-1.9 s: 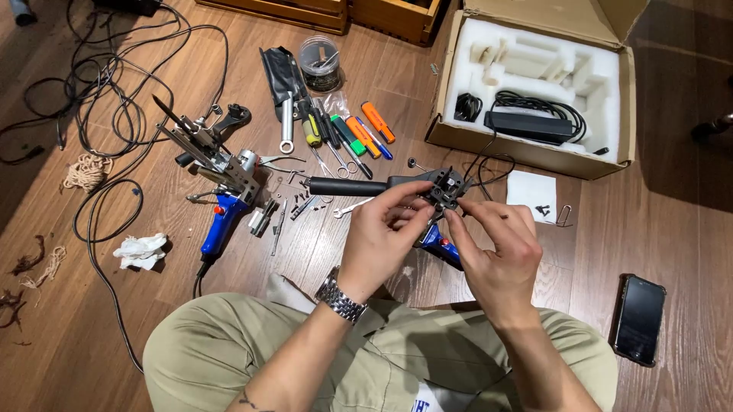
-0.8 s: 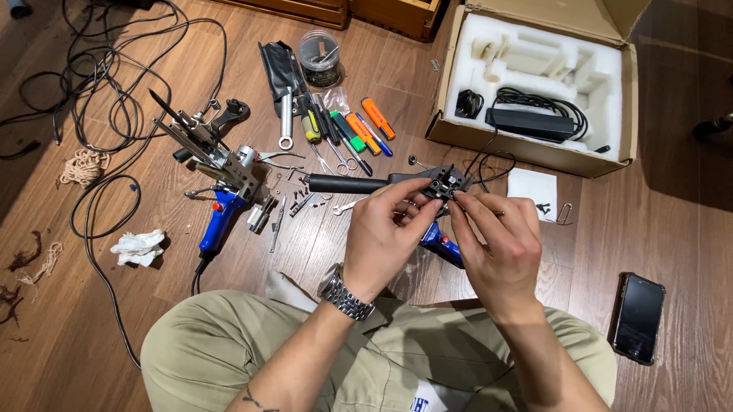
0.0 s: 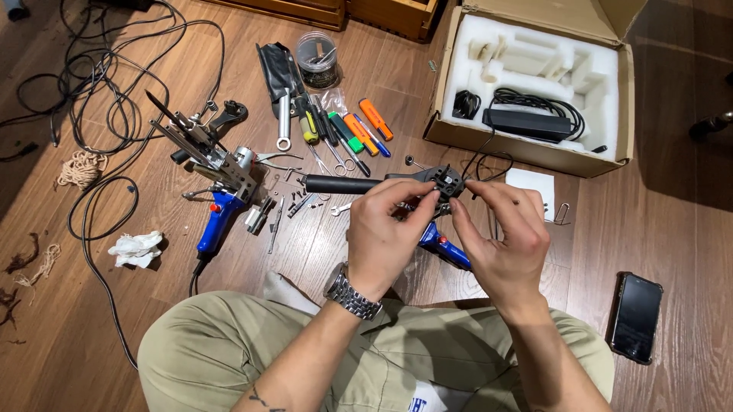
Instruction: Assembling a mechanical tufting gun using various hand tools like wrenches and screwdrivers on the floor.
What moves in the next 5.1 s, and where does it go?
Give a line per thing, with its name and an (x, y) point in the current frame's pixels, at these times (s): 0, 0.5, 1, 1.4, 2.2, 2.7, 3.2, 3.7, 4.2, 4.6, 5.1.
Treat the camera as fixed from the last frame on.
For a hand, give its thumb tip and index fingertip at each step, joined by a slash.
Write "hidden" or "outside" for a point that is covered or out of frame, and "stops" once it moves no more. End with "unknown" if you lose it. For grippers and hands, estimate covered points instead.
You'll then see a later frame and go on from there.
small black metal bracket: (447, 183) (445, 183) (444, 184) (446, 183) (446, 183) (448, 182) (448, 182) (447, 181) (447, 181) (447, 178) (476, 199)
left hand: (432, 195)/(431, 185) (421, 183)/(421, 179) (428, 185)/(421, 180) (436, 198)/(438, 196) (434, 211)/(434, 183) (431, 206)/(438, 181) (436, 203)/(439, 183) (432, 200)/(434, 176) (436, 205)/(436, 174) (421, 187)/(415, 151) (463, 213)/(465, 174)
right hand: (456, 199)/(467, 182) (461, 197)/(468, 183) (465, 196)/(472, 182) (466, 197)/(472, 181) (463, 199)/(469, 178) (464, 199)/(470, 176) (465, 200)/(470, 179) (466, 198)/(468, 178) (467, 197)/(469, 178) (481, 194)/(480, 176) (492, 214)/(496, 201)

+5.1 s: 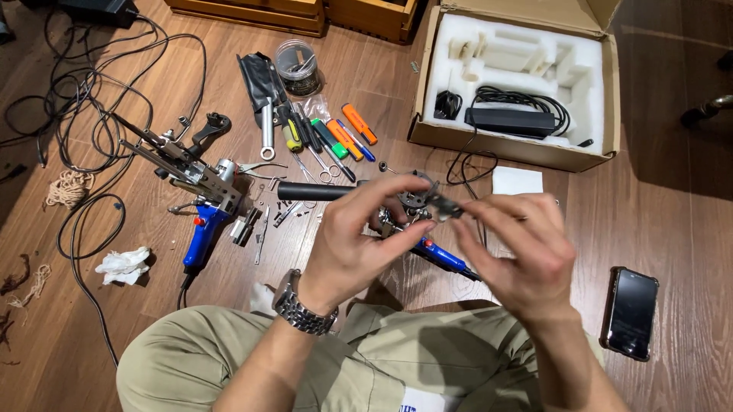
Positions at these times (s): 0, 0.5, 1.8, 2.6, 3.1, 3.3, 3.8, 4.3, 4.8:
blue-handled tufting gun with cream gear: (412, 229) (412, 229) (402, 226) (405, 232) (404, 232) (401, 234) (402, 233) (404, 239) (389, 236)
black side handle with round collar: (341, 192) (341, 192) (309, 185) (315, 187) (314, 200) (363, 199) (362, 203) (378, 216) (436, 270)
small black metal bracket: (447, 207) (523, 185) hidden (501, 190) stops
left hand: (428, 223)/(425, 184) (422, 219)/(415, 172) (417, 219)/(415, 167) (415, 217)/(418, 171) (415, 216)/(413, 168) (389, 213)/(400, 168) (382, 205)/(389, 183) (391, 230)/(390, 202) (403, 275)/(420, 228)
right hand: (464, 221)/(466, 209) (526, 192)/(528, 190) (430, 215)/(427, 163) (411, 217)/(422, 210) (415, 217)/(430, 214) (400, 230)/(419, 211) (406, 227)/(423, 214) (405, 230)/(418, 215) (452, 195)/(435, 210)

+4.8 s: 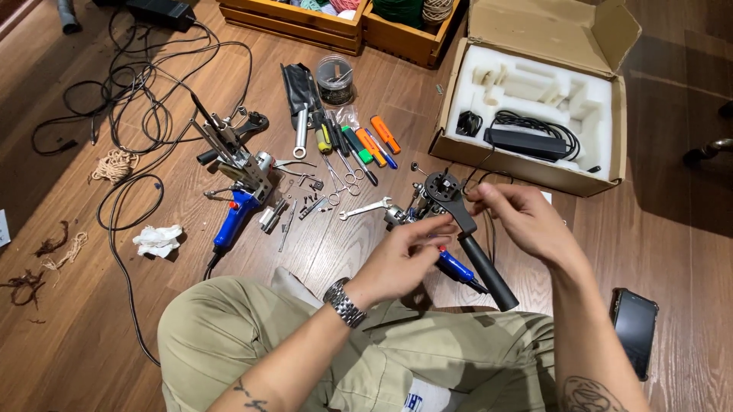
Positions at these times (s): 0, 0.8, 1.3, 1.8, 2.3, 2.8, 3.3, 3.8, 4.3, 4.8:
black side handle with round collar: (471, 238) (480, 186) (511, 202) (530, 217) (540, 221) (544, 250) (572, 246) stops
left hand: (434, 251)/(451, 214) (434, 235)/(415, 205) (426, 244)/(406, 188) (425, 241)/(404, 194) (427, 243)/(409, 208) (429, 245)/(411, 209) (434, 247)/(410, 210) (430, 238)/(412, 187) (429, 211)/(420, 180) (398, 191)/(409, 183)
right hand: (482, 186)/(464, 201) (448, 196)/(449, 171) (525, 145)/(471, 156) (540, 163)/(488, 180) (523, 188)/(532, 182) (532, 221)/(548, 221) (569, 217)/(588, 224) (595, 205)/(612, 206) (491, 208)/(489, 201) (462, 230)/(459, 220)

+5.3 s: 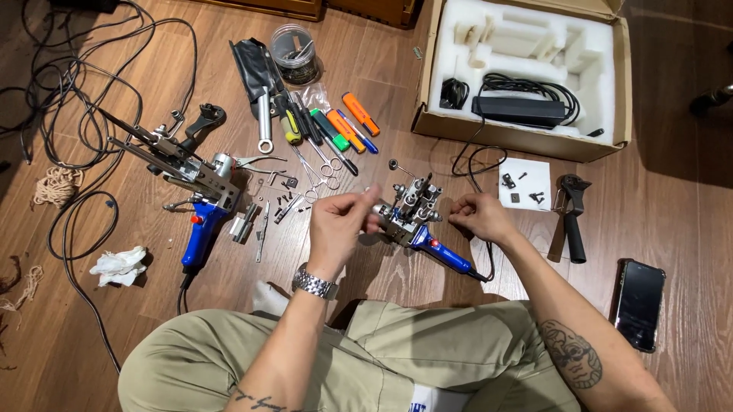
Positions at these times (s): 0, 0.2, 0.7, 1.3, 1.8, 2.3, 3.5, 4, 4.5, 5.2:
blue-handled tufting gun with cream gear: (411, 220) (411, 220) (411, 220) (411, 220) (411, 220) (407, 221) (408, 215) (410, 220) (413, 221) (487, 224)
left hand: (375, 192)/(378, 204) (358, 178)/(377, 185) (337, 175)/(383, 182) (317, 175)/(381, 180) (328, 185)/(378, 192) (376, 203)/(377, 202) (385, 209)/(385, 205) (386, 211)/(388, 207) (386, 211)/(386, 211) (388, 199)/(403, 198)
right hand: (449, 220)/(452, 212) (450, 220)/(454, 212) (450, 217)/(454, 208) (456, 209)/(464, 186) (451, 202)/(449, 185) (450, 260)/(433, 225) (396, 253)/(422, 244) (405, 253)/(421, 231) (407, 254)/(426, 243) (393, 286)/(398, 253)

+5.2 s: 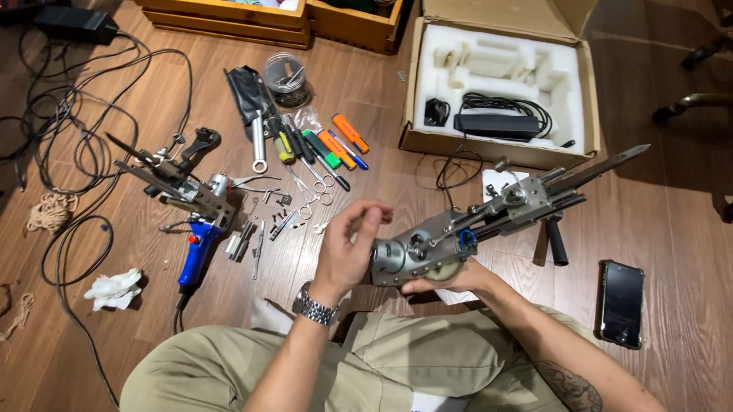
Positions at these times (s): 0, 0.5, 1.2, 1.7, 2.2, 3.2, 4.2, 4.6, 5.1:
blue-handled tufting gun with cream gear: (470, 231) (473, 231) (392, 230) (375, 229) (340, 222) (298, 217) (334, 222) (334, 223) (343, 232)
silver open-end wrench: (321, 228) (321, 228) (321, 228) (321, 228) (321, 228) (341, 218) (354, 159) (352, 158) (355, 153)
left hand: (377, 211)/(391, 210) (392, 224)/(417, 226) (402, 235)/(390, 218) (362, 213)/(365, 234) (323, 203)/(326, 231) (288, 206)/(294, 222) (322, 212)/(326, 228) (322, 209)/(325, 232) (328, 217)/(325, 245)
right hand: (386, 295)/(389, 264) (399, 293)/(391, 267) (390, 297)/(415, 291) (417, 276)/(411, 284) (510, 154)/(494, 164) (356, 223)/(350, 217) (372, 172)/(365, 168) (369, 168)/(360, 164) (374, 166)/(362, 156)

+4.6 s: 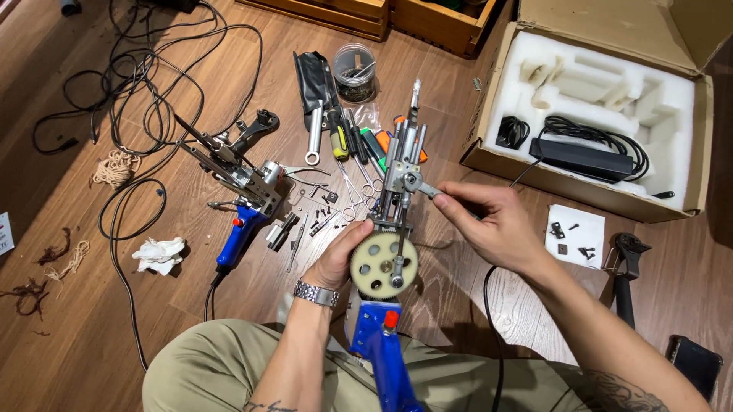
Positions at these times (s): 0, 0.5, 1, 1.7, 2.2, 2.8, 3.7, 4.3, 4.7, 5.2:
blue-handled tufting gun with cream gear: (387, 243) (393, 251) (393, 256) (390, 251) (402, 248) (402, 242) (419, 256) (422, 267) (419, 270) (419, 262)
silver open-end wrench: (435, 193) (444, 193) (442, 192) (432, 193) (449, 193) (446, 192) (470, 206) (480, 210) stops
left hand: (375, 223)/(374, 247) (379, 230)/(369, 258) (379, 228)/(400, 243) (368, 220)/(412, 222) (374, 226)/(396, 258) (408, 245)/(422, 231) (415, 257)/(425, 260) (419, 264)/(442, 260) (419, 273)/(435, 257) (414, 263)/(436, 253)
right hand: (440, 194)/(429, 187) (447, 194)/(436, 181) (448, 195)/(433, 185) (437, 202)/(432, 188) (447, 193)/(442, 197) (443, 193)/(439, 195) (457, 213)/(462, 202) (476, 211)/(477, 208) stops

